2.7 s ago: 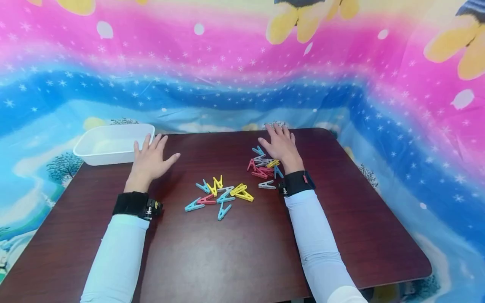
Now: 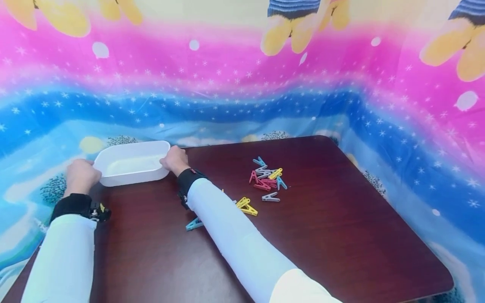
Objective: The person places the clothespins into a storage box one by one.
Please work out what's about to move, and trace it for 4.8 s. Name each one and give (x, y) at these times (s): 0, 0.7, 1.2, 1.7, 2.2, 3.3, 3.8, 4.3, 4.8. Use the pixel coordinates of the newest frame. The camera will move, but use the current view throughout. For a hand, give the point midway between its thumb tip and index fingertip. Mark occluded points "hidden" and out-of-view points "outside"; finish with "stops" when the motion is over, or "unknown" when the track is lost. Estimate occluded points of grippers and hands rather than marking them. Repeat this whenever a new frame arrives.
white plastic storage box: (133, 162) (172, 156) (197, 155) (211, 154) (216, 153) (216, 155) stops
left hand: (95, 173) (140, 163) (166, 159) (182, 156) (188, 155) (188, 159) (187, 157) (188, 154) (190, 161)
right hand: (168, 158) (206, 153) (233, 155) (248, 156) (251, 155) (251, 153) (250, 149) (246, 154) (246, 151)

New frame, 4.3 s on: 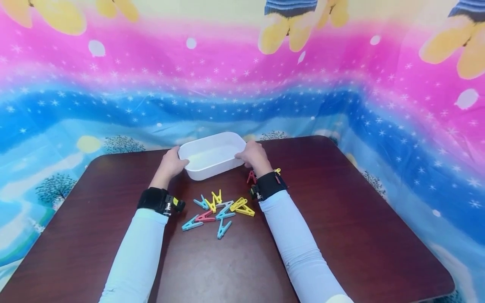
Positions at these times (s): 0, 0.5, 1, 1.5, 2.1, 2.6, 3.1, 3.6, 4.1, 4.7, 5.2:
left hand: (185, 154) (187, 161) (185, 153) (188, 156) (193, 163) (197, 162) stops
right hand: (244, 154) (244, 150) (241, 150) (235, 156) (237, 153) (236, 154) (238, 149) (260, 150) (259, 162) (259, 162) (260, 158)

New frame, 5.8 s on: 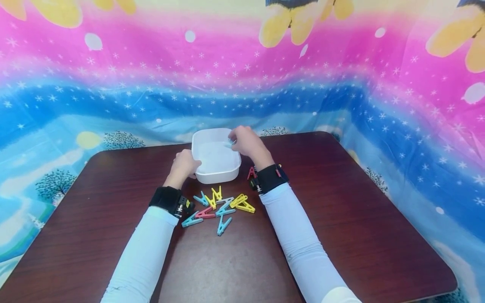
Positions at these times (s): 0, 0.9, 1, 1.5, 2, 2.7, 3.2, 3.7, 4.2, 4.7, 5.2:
blue clothespin: (230, 145) (222, 166) stops
gray clothespin: (260, 165) (260, 165) (260, 165) (260, 165) (260, 165) (260, 162) (260, 161) (260, 160) (256, 148) (231, 139) (223, 158)
right hand: (232, 143) (223, 163) (223, 163) (239, 145) (263, 156) (264, 160) (262, 160) (262, 160) (259, 148) (231, 140) (225, 158)

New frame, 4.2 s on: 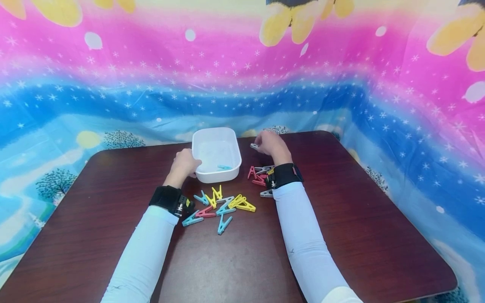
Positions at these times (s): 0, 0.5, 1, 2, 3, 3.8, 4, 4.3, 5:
gray clothespin: (256, 147) (231, 138) (223, 157) (222, 163) stops
right hand: (259, 147) (231, 139) (225, 157) (223, 164) (252, 147) (274, 164) (275, 162) (277, 159) (276, 154)

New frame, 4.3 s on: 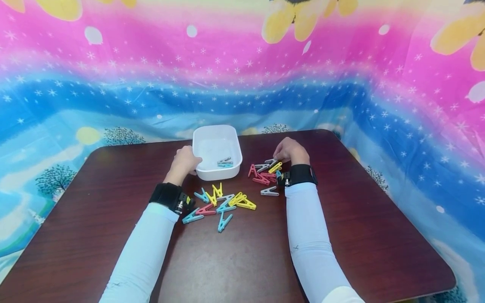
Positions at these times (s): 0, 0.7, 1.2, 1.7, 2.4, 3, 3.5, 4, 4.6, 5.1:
gray clothespin: (271, 162) (272, 157) (271, 156) (269, 149) (225, 144) (210, 164) (207, 166) stops
right hand: (278, 158) (277, 152) (273, 156) (273, 148) (229, 143) (213, 163) (212, 167) unknown

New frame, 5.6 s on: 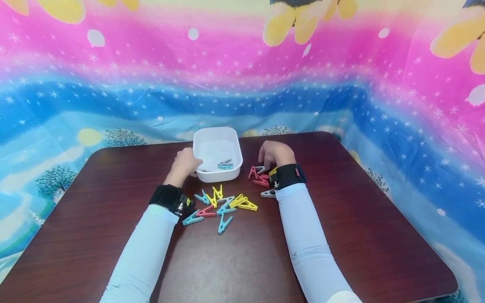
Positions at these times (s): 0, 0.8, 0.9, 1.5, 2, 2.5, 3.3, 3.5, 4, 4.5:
gray clothespin: (262, 168) (261, 164) (261, 165) (261, 165) (256, 145) (225, 143) (211, 165) stops
right hand: (266, 166) (269, 167) (269, 167) (266, 165) (261, 146) (228, 145) (215, 163) (214, 159) (217, 155) (254, 148)

